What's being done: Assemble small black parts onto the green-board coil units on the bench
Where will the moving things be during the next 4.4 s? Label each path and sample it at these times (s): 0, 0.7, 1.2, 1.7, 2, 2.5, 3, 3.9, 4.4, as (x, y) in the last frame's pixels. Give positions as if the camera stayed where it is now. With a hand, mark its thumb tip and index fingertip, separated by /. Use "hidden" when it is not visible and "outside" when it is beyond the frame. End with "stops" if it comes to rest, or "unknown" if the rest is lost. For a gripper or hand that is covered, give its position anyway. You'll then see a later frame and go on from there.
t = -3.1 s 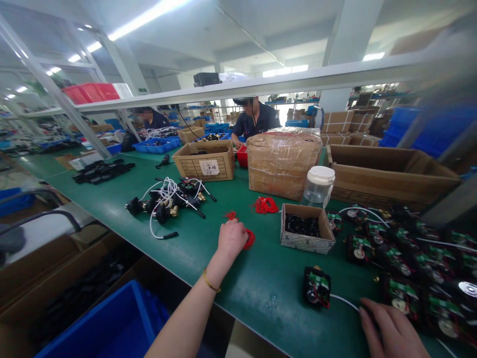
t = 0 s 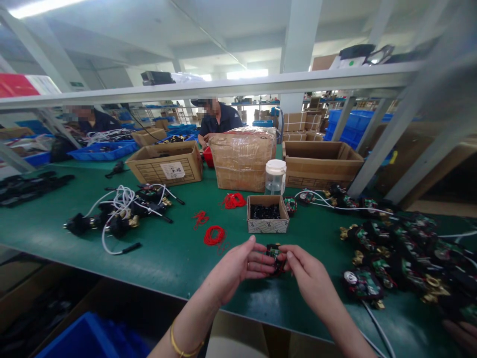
thin red rubber ring: (271, 253) (276, 261) (270, 266) (279, 296) (279, 284) (278, 258) (275, 255) (276, 255) (278, 250)
left hand: (255, 236)/(268, 250) (255, 236)/(271, 256) (272, 242)/(284, 269) (280, 300)/(281, 286) (275, 292)/(281, 289) (271, 256)/(275, 264) (267, 249)/(270, 257) (270, 252)/(271, 260) (271, 249)/(271, 251)
right hand: (286, 252)/(277, 251) (288, 264)/(278, 263) (277, 278)/(271, 281) (281, 294)/(282, 306) (286, 285)/(286, 295) (286, 260)/(285, 267) (283, 257)/(281, 264) (283, 257)/(282, 264) (283, 253)/(282, 259)

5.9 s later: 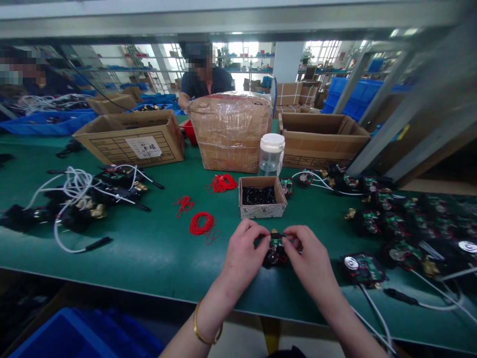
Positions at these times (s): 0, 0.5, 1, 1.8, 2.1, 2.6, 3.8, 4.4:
left hand: (266, 236)/(272, 238) (262, 236)/(269, 237) (265, 239)/(269, 236) (262, 256)/(267, 234) (265, 261)/(267, 234) (268, 263)/(266, 235) (262, 274)/(266, 235) (263, 273)/(267, 235)
right hand: (286, 238)/(283, 238) (286, 236)/(282, 235) (283, 235)/(281, 234) (287, 255)/(280, 233) (286, 259)/(280, 233) (280, 262)/(280, 234) (248, 193)/(252, 190) (277, 201)/(280, 202)

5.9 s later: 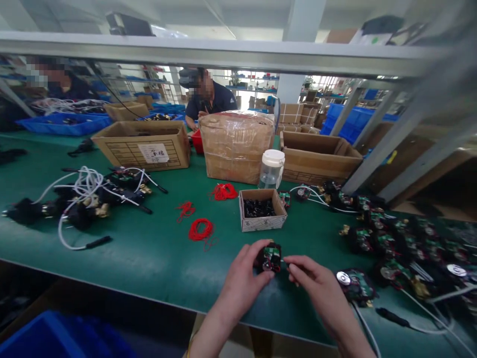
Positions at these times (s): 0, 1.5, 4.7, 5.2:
black coil unit with green board and white cable: hidden hidden (58, 221) outside
left hand: (266, 276)/(271, 244) (268, 270)/(271, 245) (62, 209)/(41, 222) outside
right hand: (289, 266)/(284, 261) (275, 262)/(277, 267) unknown

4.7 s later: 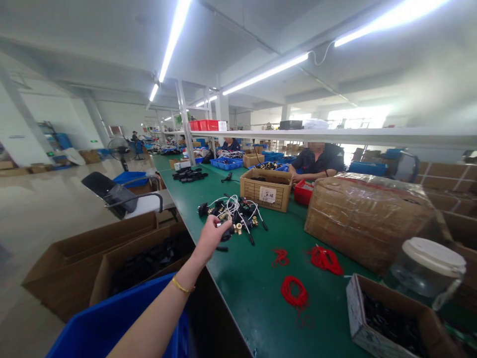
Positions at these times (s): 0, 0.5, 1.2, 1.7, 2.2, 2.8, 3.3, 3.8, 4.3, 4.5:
black coil unit with green board and white cable: (221, 225) (212, 192) outside outside outside outside outside outside outside outside
left hand: (231, 222)/(221, 224) (221, 183)/(212, 182) unknown

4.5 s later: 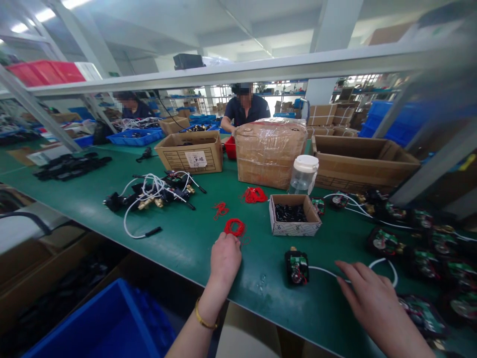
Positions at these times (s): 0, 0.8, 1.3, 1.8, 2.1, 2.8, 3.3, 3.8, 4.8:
thin red rubber ring: (234, 237) (296, 240) (304, 252) (308, 253) (309, 254) (309, 266) (310, 308) (303, 269) (296, 253)
left hand: (236, 240)/(238, 244) (281, 233)/(275, 236) (281, 231)/(287, 234) (282, 230)/(296, 239) (278, 226)/(296, 236) (311, 273)/(307, 261) (306, 309)/(310, 319) (291, 274)/(299, 275) (287, 257)/(290, 257)
right hand: (342, 276)/(334, 266) (309, 252)/(298, 247) (311, 252)/(310, 258) (319, 248)/(310, 253) (320, 250)/(309, 253) (318, 268)/(313, 272) (315, 316)/(310, 316) (314, 273)/(307, 268) (307, 258)/(300, 254)

